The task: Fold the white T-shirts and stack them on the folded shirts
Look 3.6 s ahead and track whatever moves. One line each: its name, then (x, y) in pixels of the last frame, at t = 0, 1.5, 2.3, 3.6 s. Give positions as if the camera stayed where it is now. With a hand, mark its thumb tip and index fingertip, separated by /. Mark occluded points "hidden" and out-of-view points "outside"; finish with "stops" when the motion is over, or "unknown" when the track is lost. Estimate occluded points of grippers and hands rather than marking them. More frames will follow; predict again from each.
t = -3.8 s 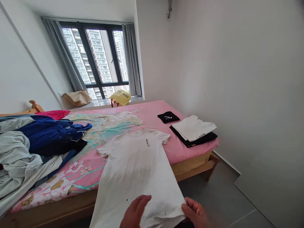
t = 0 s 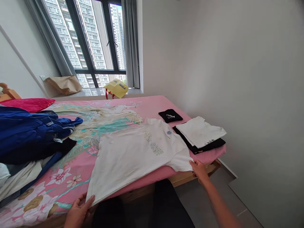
left hand: (95, 194)/(90, 192) (102, 186)/(101, 180) (155, 157)/(160, 154) (101, 154)/(100, 157)
right hand: (191, 160)/(191, 163) (176, 163)/(172, 164) (169, 146)/(172, 140) (170, 150)/(172, 143)

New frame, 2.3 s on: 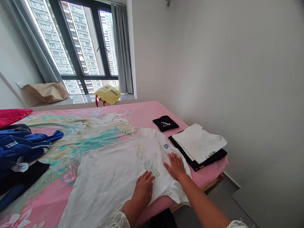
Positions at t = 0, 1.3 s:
white T-shirt with blue crest and printed graphic: (128, 174) (130, 182)
left hand: (149, 184)/(155, 177) (78, 185)/(77, 188)

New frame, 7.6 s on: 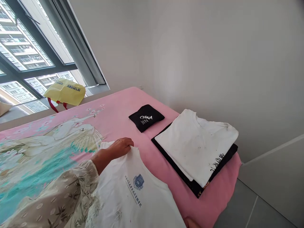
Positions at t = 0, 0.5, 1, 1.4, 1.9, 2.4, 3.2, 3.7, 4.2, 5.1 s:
white T-shirt with blue crest and printed graphic: (121, 203) (129, 202) outside outside outside outside (99, 220) outside (93, 227) outside
left hand: (127, 148)/(133, 150) (145, 139)/(146, 140) outside/(101, 218) outside outside outside outside outside unknown

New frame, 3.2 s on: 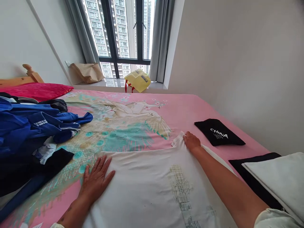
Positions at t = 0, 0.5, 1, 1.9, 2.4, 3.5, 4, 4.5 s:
white T-shirt with blue crest and printed graphic: (157, 190) (154, 193) (154, 192) (160, 211) stops
left hand: (112, 171)/(111, 158) (108, 166)/(102, 155) unknown
right hand: (184, 137)/(186, 137) (175, 149)/(170, 146) (177, 149)/(174, 147) (176, 156)/(174, 147) (200, 204)/(197, 183) outside (181, 214)/(177, 189) outside/(203, 207)

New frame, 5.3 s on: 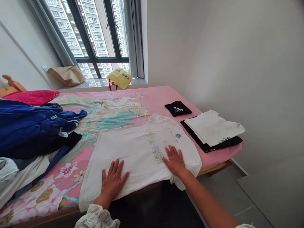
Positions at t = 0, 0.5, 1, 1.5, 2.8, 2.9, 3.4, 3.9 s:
left hand: (125, 172)/(122, 162) (113, 176)/(113, 166) (119, 161)/(120, 150) (126, 138)/(126, 134) (96, 165)/(93, 157) (100, 168)/(99, 159) (83, 202)/(77, 192) unknown
right hand: (165, 157)/(167, 148) (167, 157)/(167, 149) (153, 144)/(152, 138) (152, 131)/(152, 127) (177, 145)/(180, 138) (174, 150)/(176, 142) (193, 171)/(201, 161) (194, 178)/(191, 172)

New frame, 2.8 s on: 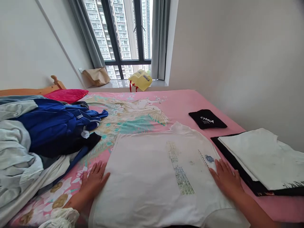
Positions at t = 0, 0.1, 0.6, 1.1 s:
left hand: (111, 174)/(109, 164) (115, 180)/(115, 168) (94, 222)/(90, 205) unknown
right hand: (209, 170)/(213, 160) (205, 178)/(208, 166) (241, 225)/(253, 209) outside/(235, 222)

